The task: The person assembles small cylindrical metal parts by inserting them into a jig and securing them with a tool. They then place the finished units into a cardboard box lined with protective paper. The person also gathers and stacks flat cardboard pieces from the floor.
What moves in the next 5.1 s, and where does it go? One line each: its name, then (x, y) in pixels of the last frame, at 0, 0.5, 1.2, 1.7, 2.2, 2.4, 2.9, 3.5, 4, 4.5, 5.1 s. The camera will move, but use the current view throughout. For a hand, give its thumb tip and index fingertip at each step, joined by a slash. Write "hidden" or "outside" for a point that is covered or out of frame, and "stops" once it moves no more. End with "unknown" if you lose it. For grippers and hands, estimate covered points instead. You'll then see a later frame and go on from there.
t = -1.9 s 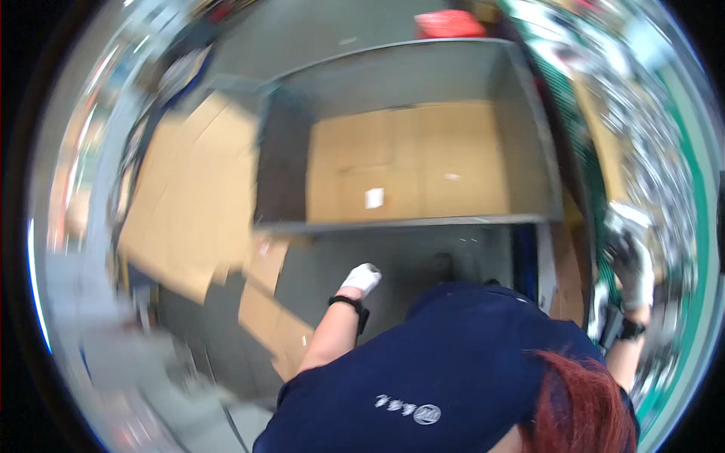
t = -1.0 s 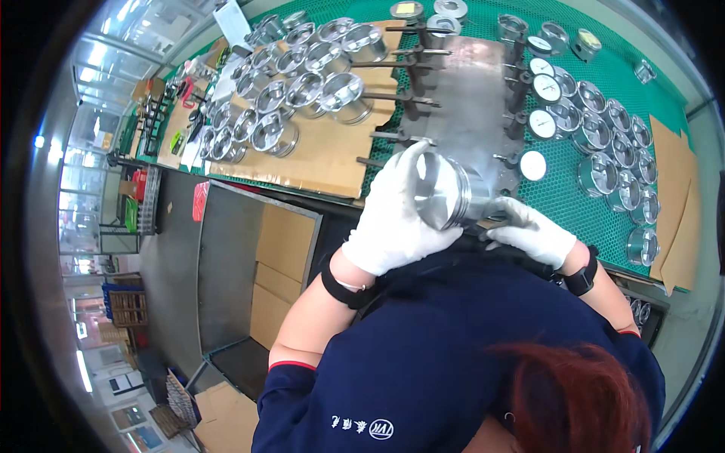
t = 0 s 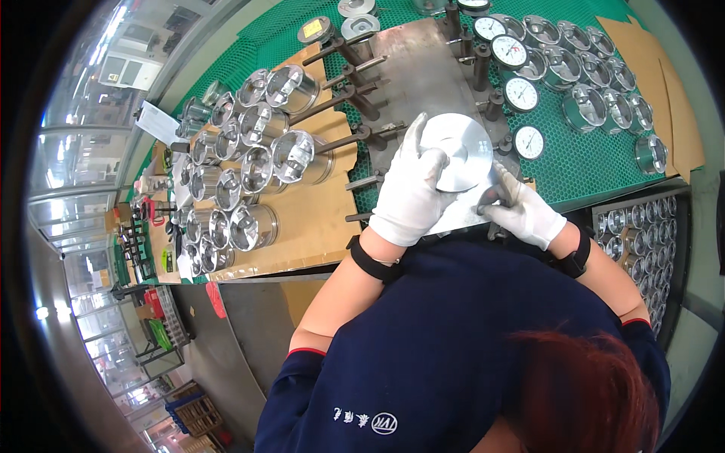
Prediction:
silver metal piston: (455, 154) (457, 150) (455, 148) (599, 173) (558, 123) (547, 105) stops
silver metal piston: (300, 157) (300, 157) (300, 157) (300, 157) (300, 157) (301, 180) (366, 213) (446, 180) (454, 152) (454, 148) (617, 165)
left hand: (458, 189)/(443, 164) (466, 185)/(443, 160) (460, 184)/(445, 158) (466, 174)/(441, 104) (321, 170)/(307, 150) (322, 177)/(303, 170) (334, 211)/(345, 199) (455, 212)/(446, 149) (463, 189)/(448, 129) (463, 185)/(445, 127) (419, 170)/(400, 126)
right hand: (484, 212)/(489, 162) (488, 212)/(490, 160) (487, 212)/(493, 160) (614, 165)/(586, 132) (563, 122)/(556, 138) (553, 108)/(545, 117) (513, 203)/(495, 150) (460, 209)/(447, 131) (487, 215)/(491, 167) (485, 213)/(490, 164) (604, 177)/(581, 147)

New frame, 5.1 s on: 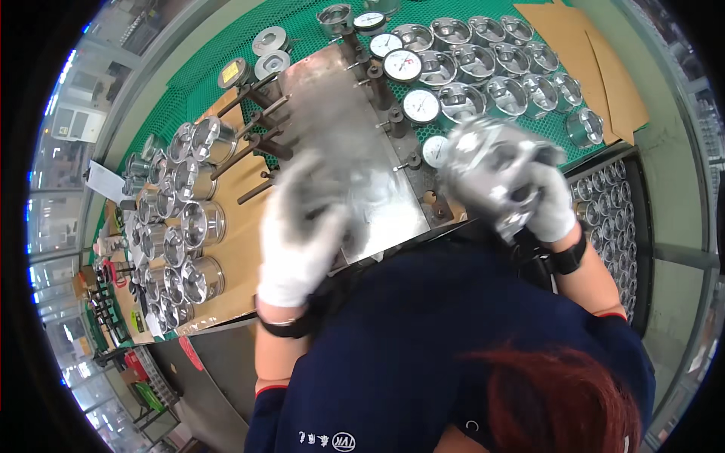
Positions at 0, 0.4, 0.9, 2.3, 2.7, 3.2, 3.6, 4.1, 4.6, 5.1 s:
silver metal piston: (498, 172) (557, 139) (565, 135) stops
silver metal piston: (202, 280) (201, 281) (229, 283) (359, 178) (359, 179) (385, 204) (554, 143) (531, 148) stops
silver metal piston: (203, 224) (203, 224) (203, 224) (203, 224) (203, 224) (203, 224) (203, 224) (212, 217) (214, 257) (228, 270)
silver metal piston: (177, 246) (177, 246) (177, 246) (177, 246) (177, 246) (177, 246) (177, 246) (176, 245) (182, 244) (195, 242)
left hand: (322, 208)/(301, 168) (211, 269)/(193, 272) (205, 266)/(213, 267) (376, 208)/(338, 151) (376, 205)/(338, 151) (370, 210)/(363, 183) (211, 214)/(190, 214) (194, 219)/(187, 236) (204, 263)/(185, 247) (211, 262)/(197, 247)
right hand: (520, 170)/(492, 144) (568, 138)/(561, 138) (533, 134)/(545, 108) (405, 231)/(407, 182) (404, 231)/(407, 181) (423, 222)/(409, 176) (566, 163)/(568, 146) (545, 143)/(537, 145) (577, 161)/(576, 159) (571, 161)/(569, 156)

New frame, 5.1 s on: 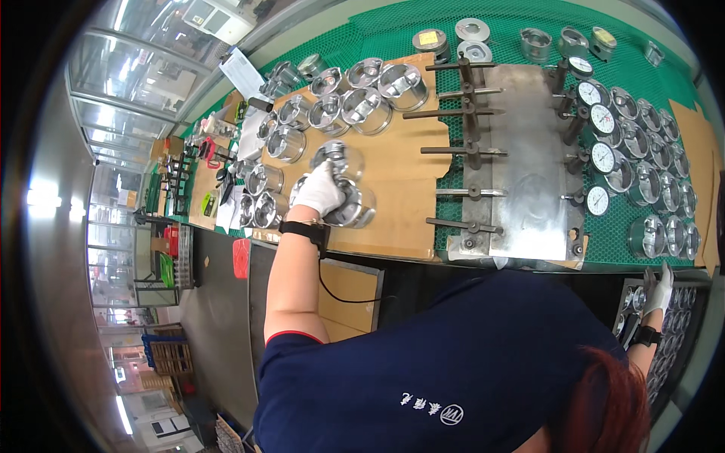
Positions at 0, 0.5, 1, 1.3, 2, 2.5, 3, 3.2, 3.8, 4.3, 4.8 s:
silver metal piston: (648, 237) (648, 237) (648, 237) (648, 237) (648, 237) (648, 237) (648, 237) (648, 237) (648, 237) (648, 237) (635, 252)
silver metal piston: (351, 205) (373, 222) (532, 232) (539, 214) (538, 189) (539, 188) (597, 261) (647, 271) (612, 217) (612, 217) (597, 209)
silver metal piston: (336, 163) (373, 168) stops
silver metal piston: (307, 193) (338, 199) stops
silver metal piston: (646, 185) (646, 185) (646, 185) (646, 185) (646, 185) (646, 185) (646, 185) (646, 185) (646, 185) (637, 184) (641, 199)
left hand: (343, 189)/(333, 169) (358, 224)/(357, 188) (503, 247)/(511, 191) (521, 247)/(525, 185) (530, 217)/(530, 160) (526, 213)/(529, 160) (563, 260)/(575, 221) (567, 253)/(587, 225) (559, 253)/(568, 235) (579, 270)/(581, 256) (616, 202)/(616, 182)
right hand: (666, 264)/(665, 259) (652, 205)/(653, 188) (533, 276)/(549, 187) (537, 243)/(549, 186) (546, 247)/(557, 209) (544, 246)/(558, 209) (610, 266)/(615, 216) (653, 275)/(645, 258) (630, 230)/(635, 216) (649, 218)/(645, 188) (647, 235)/(646, 218)

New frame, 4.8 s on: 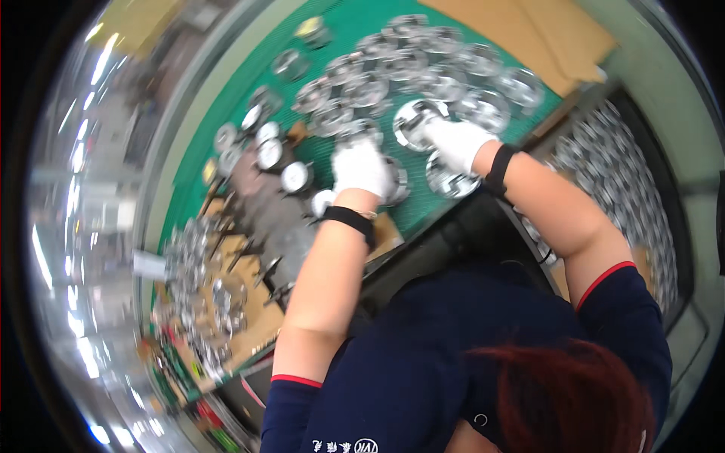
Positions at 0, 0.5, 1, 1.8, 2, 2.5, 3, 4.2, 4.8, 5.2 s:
silver metal piston: (359, 136) (356, 139) (524, 184) (567, 255) (580, 256) (572, 249) stops
silver metal piston: (481, 111) (481, 111) (481, 111) (481, 111) (481, 111) (481, 111) (474, 133) (601, 291) (591, 270) (593, 258)
silver metal piston: (453, 173) (587, 339) (598, 329) (567, 299) (572, 299) (566, 294) stops
silver metal piston: (383, 181) (366, 178) (506, 241) (544, 281) (559, 278) (552, 269) stops
silver metal piston: (420, 125) (616, 303) (622, 312) (585, 281) (590, 281) (586, 274) stops
silver metal piston: (443, 84) (443, 84) (443, 84) (443, 84) (443, 84) (443, 84) (430, 96) (623, 257) (610, 243) (610, 237)
pair of silver metal pistons: (501, 75) (501, 75) (501, 75) (501, 75) (501, 75) (501, 75) (495, 83) (625, 317) (610, 281) (612, 272)
left hand: (379, 167)/(366, 152) (370, 171)/(359, 138) (533, 223)/(540, 190) (571, 270)/(577, 262) (576, 272)/(588, 257) (469, 112)/(448, 84) (463, 106)/(451, 94) (639, 281)/(647, 267) (628, 264)/(637, 256) (602, 192)/(612, 172)
right hand: (443, 152)/(429, 140) (598, 330)/(612, 310) (607, 323)/(616, 316) (572, 301)/(583, 287) (578, 300)/(588, 285) (611, 247)/(617, 228) (507, 83)/(488, 70) (639, 319)/(644, 311) (635, 284)/(636, 278) (641, 281)/(648, 269)

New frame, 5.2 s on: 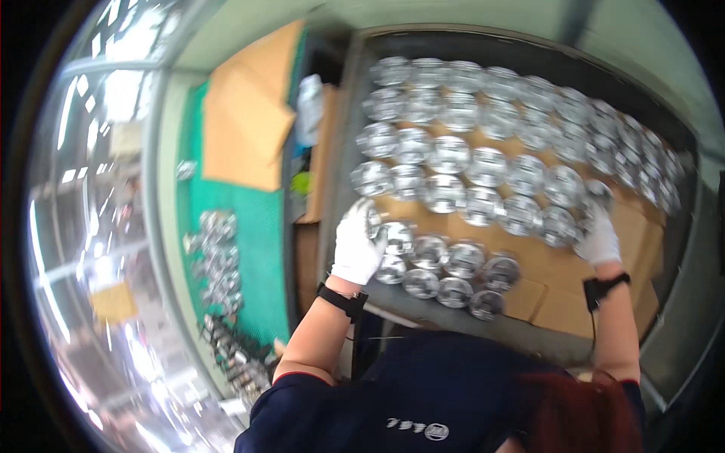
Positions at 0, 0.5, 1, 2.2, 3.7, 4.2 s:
pair of silver metal pistons: hidden (225, 252) (225, 247) (342, 267) (617, 224) (617, 224)
pair of silver metal pistons: (206, 233) (206, 233) (221, 223) (627, 311) (639, 237) (639, 237)
left hand: (379, 231)/(369, 203) (223, 249)/(211, 245) (225, 244)/(218, 241) (330, 275)/(310, 242) (393, 279)/(375, 253) (224, 300)/(215, 300)
right hand: (581, 229)/(586, 202) (305, 225)/(289, 205) (221, 217)/(212, 221) (623, 320)/(639, 301) (608, 275)/(619, 253) (320, 273)/(308, 260)

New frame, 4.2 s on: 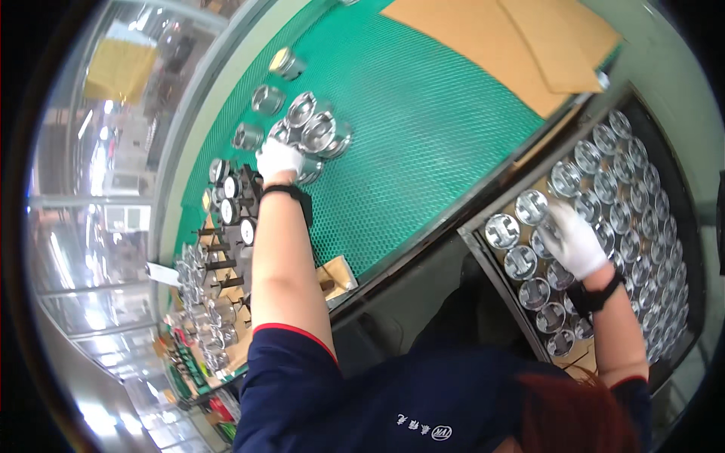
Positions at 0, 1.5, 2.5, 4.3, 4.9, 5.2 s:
pair of silver metal pistons: (290, 162) (397, 177) (562, 334) hidden hidden hidden
pair of silver metal pistons: (315, 122) (615, 393) (600, 413) hidden hidden hidden
left hand: (292, 151)/(276, 142) (395, 178)/(385, 142) (560, 348)/(574, 333) outside (311, 414)/(311, 405) (350, 408)/(353, 400)
right hand: (545, 234)/(545, 211) (610, 396)/(626, 384) (597, 417)/(609, 408) (492, 394)/(495, 381) (399, 378)/(398, 364) (456, 443)/(466, 436)

